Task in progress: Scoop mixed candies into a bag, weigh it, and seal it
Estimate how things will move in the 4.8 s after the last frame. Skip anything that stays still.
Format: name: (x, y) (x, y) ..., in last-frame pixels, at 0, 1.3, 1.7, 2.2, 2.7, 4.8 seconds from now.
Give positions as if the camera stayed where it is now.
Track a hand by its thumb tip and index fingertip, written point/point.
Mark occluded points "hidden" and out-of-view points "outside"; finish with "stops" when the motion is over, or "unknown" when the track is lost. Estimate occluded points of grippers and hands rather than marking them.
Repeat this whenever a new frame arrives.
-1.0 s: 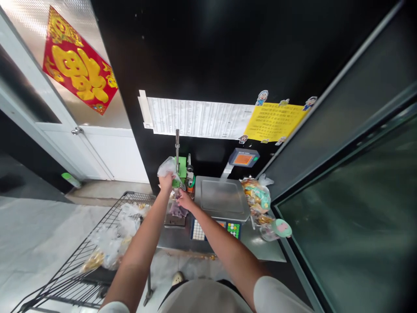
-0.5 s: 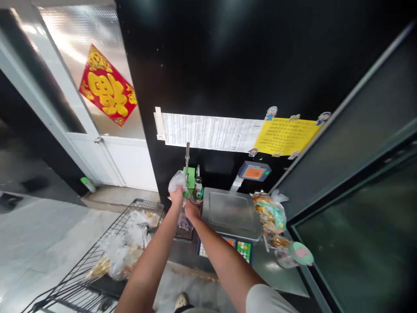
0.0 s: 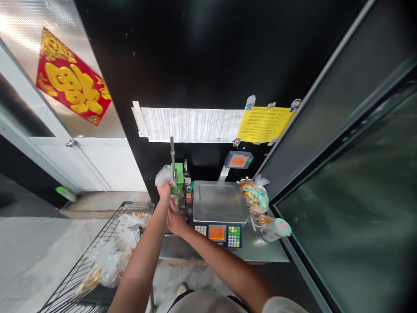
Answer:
clear plastic bag of candies: (169, 192) (175, 194) (175, 193) hidden hidden (109, 270)
metal lever of the bag sealer: (186, 167) (187, 173) (187, 211) (186, 207) (186, 167) (186, 167)
right hand: (167, 219)/(164, 204) (186, 176)/(184, 184) (184, 225)/(183, 226) (183, 217)/(183, 217) (181, 248)/(182, 252) (186, 306)/(185, 312)

